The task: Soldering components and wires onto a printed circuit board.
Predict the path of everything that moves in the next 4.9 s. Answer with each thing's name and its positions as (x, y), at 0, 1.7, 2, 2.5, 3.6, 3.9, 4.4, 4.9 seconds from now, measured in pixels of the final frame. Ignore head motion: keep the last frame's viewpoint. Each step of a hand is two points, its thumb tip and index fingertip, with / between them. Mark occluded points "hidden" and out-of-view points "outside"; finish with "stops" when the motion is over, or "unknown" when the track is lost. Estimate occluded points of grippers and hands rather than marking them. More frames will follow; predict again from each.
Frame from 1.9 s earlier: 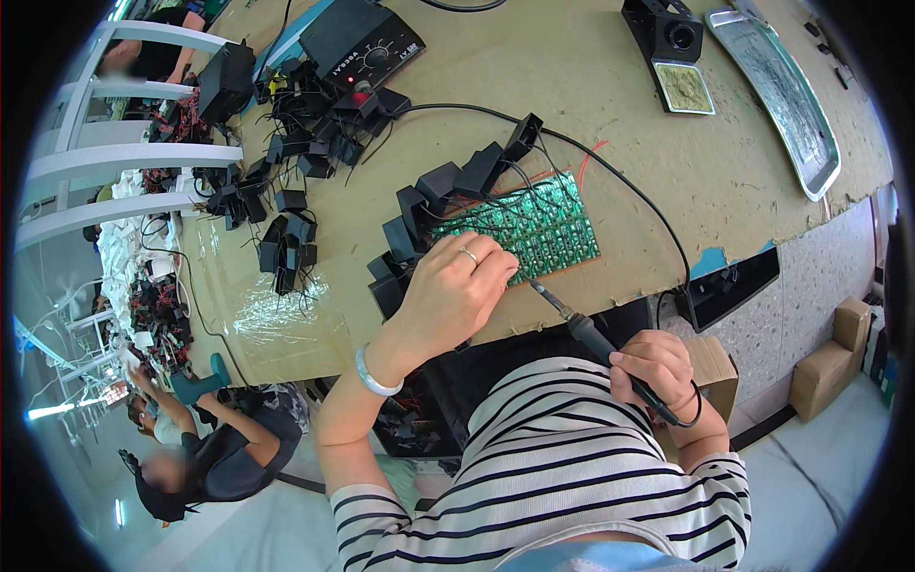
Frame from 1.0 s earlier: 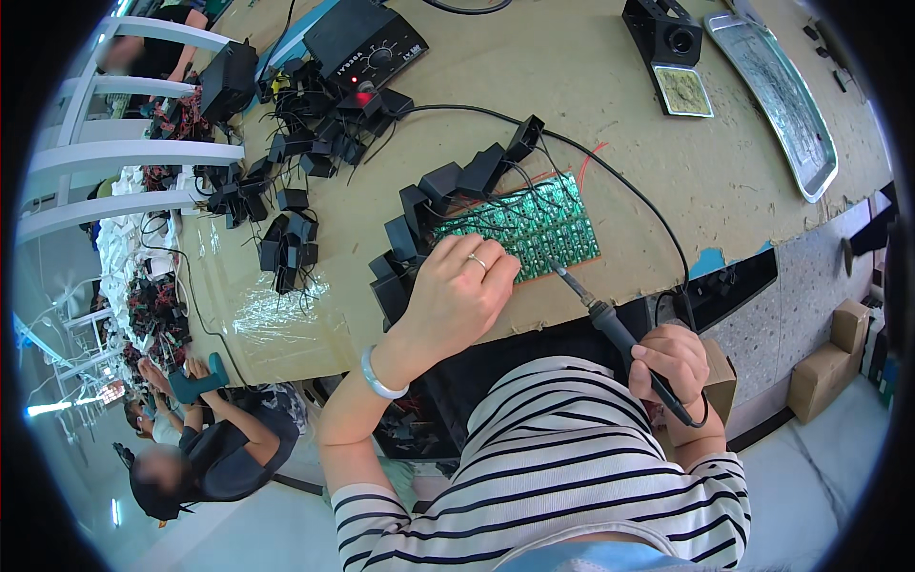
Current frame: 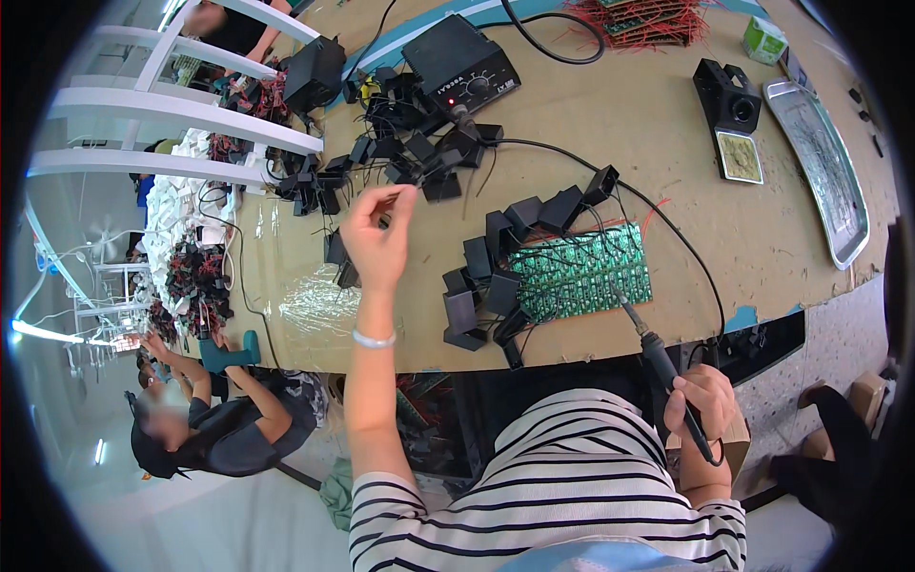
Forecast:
soldering iron: (659, 360) (644, 357) (631, 362) (656, 359) (636, 359) stops
left hand: (416, 193)/(410, 193) (558, 289)/(567, 278) (562, 294)/(564, 284) (561, 295)/(573, 280) (562, 297)/(575, 280) (567, 297)/(576, 284) stops
right hand: (676, 385)/(680, 381) (652, 373)/(658, 369) (641, 382)/(644, 381) (659, 384)/(670, 377) (644, 377)/(651, 369) (640, 378)/(646, 375) (650, 376)/(656, 373) (650, 380)/(655, 376)

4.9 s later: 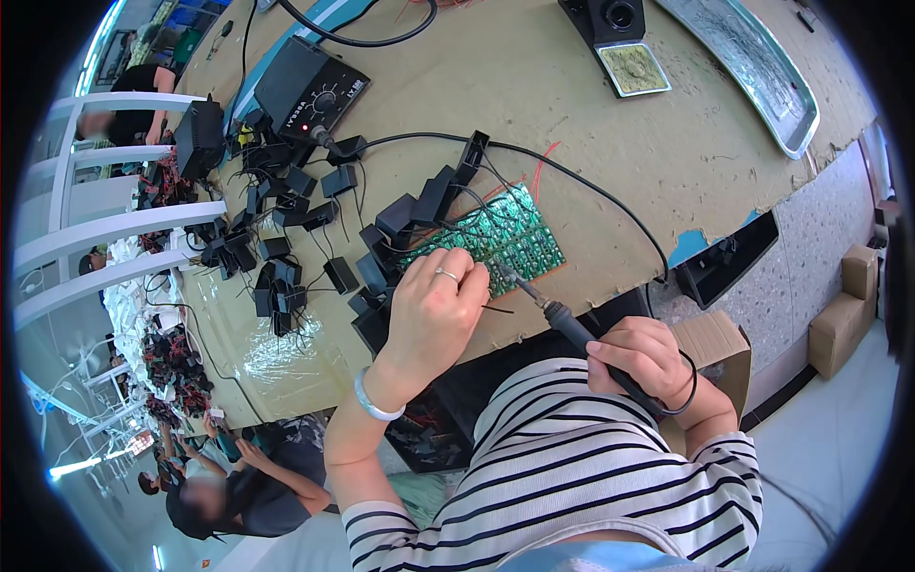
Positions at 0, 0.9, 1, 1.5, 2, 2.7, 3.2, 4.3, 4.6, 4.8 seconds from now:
soldering iron: (573, 330) (602, 324) (605, 325) (601, 342) (588, 344) (593, 351) (600, 337) (597, 325) stops
black plastic case with wires: hidden hidden hidden (400, 295) (401, 295) (404, 295) (394, 298) (416, 280) hidden hidden
left hand: (477, 282)/(478, 273) (477, 288)/(485, 259) (472, 296)/(477, 271) (481, 302)/(495, 278) (485, 305)/(488, 285) (485, 304)/(492, 285) (478, 302)/(483, 281) (330, 271)/(336, 248) (468, 267)/(491, 249) (475, 271)/(470, 274)
right hand: (595, 344)/(593, 342) (616, 342)/(621, 338) (618, 344)/(626, 340) (621, 357)/(623, 353) (607, 357)/(607, 353) (608, 368)/(611, 370) (617, 356)/(620, 353) (616, 343)/(617, 343) stops

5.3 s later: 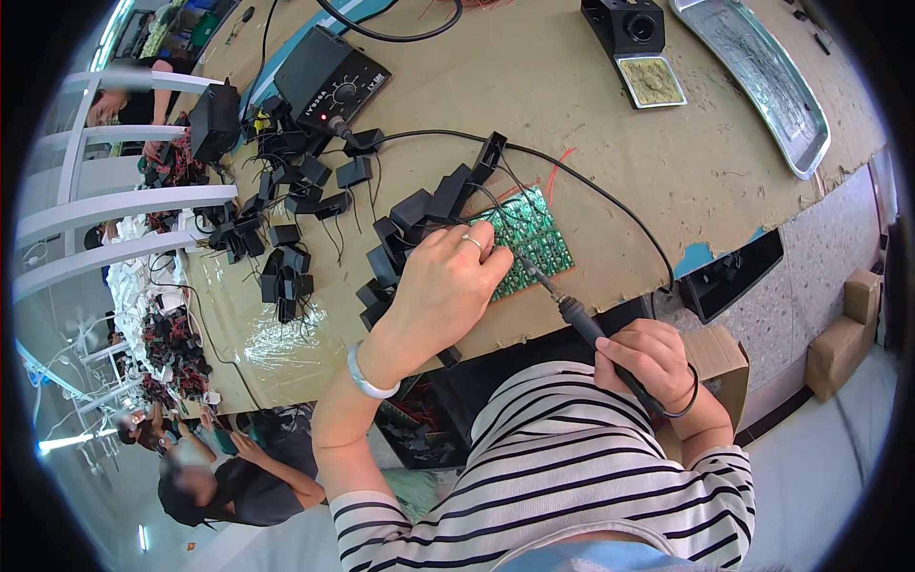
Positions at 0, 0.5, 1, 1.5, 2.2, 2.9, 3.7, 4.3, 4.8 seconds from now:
soldering iron: (588, 327) (578, 331) (617, 324) (622, 327) (606, 344) (596, 349) (614, 334) (617, 327) (607, 330)
black plastic case with wires: (332, 204) (332, 204) (332, 204) (332, 204) (332, 204) (332, 204) (332, 204) (332, 204) (349, 252)
left hand: (489, 270)/(487, 270) (495, 265)/(488, 263) (493, 263)/(487, 261) (469, 274)/(487, 256) (501, 279)/(509, 271) (503, 280)/(504, 270) (499, 280)/(503, 270) (317, 261)/(335, 229) (317, 216)/(332, 198)
right hand: (603, 343)/(603, 341) (595, 356)/(595, 356) (630, 346)/(636, 340) (635, 347)/(638, 343) (624, 361)/(627, 358) (614, 363)/(613, 362) (631, 352)/(633, 350) (640, 345)/(641, 341) (625, 345)/(628, 344)

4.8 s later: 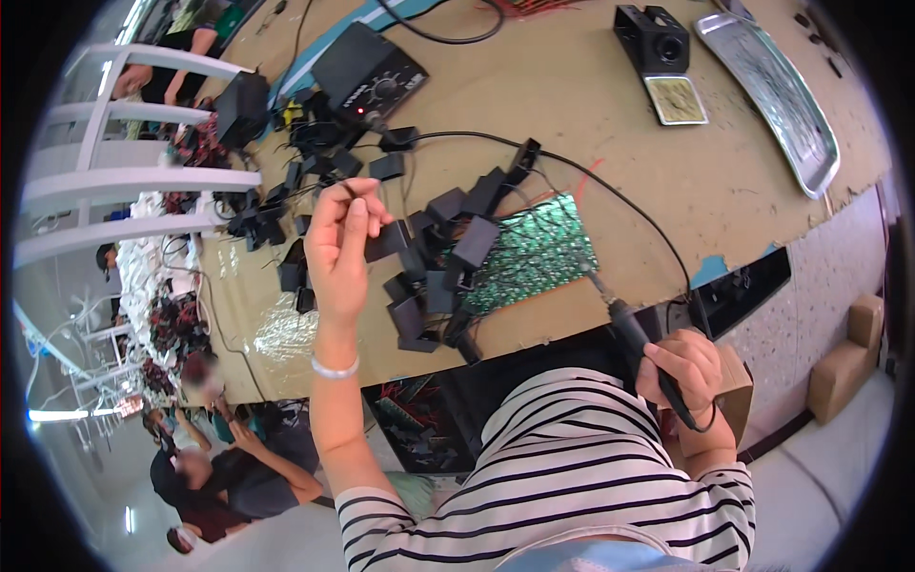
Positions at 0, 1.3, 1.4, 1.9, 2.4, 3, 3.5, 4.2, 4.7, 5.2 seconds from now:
soldering iron: (631, 333) (621, 329) (621, 329) (621, 334) (639, 327) (645, 331) (632, 346) (628, 348) (638, 355) (671, 328)
left hand: (358, 201)/(374, 185) (533, 251)/(536, 247) (532, 252)/(536, 248) (537, 252)/(538, 248) (537, 249)/(538, 240) (537, 236)/(533, 234) (535, 269)/(547, 262) (544, 274)/(547, 262) (545, 278)/(545, 265) (548, 275)/(547, 270)
right hand: (645, 350)/(650, 347) (633, 347)/(638, 339) (634, 348)/(637, 340) (634, 351)/(638, 346) (649, 347)/(656, 339) (653, 350)/(662, 343) (647, 363)/(652, 359) (641, 365)/(646, 362) (646, 375)/(655, 373) (677, 352)/(687, 347)

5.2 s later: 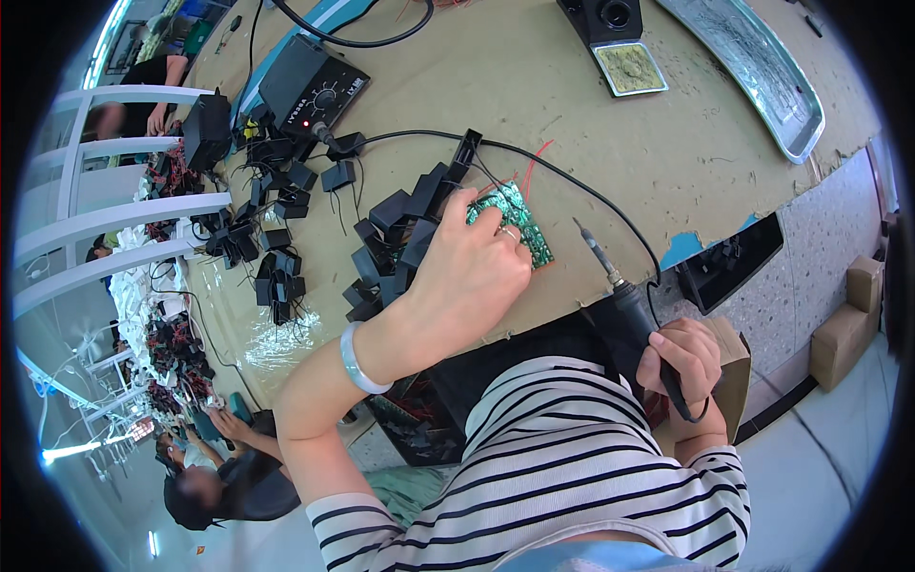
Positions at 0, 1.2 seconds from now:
left hand: (498, 270)/(497, 264) (304, 308)/(297, 310)

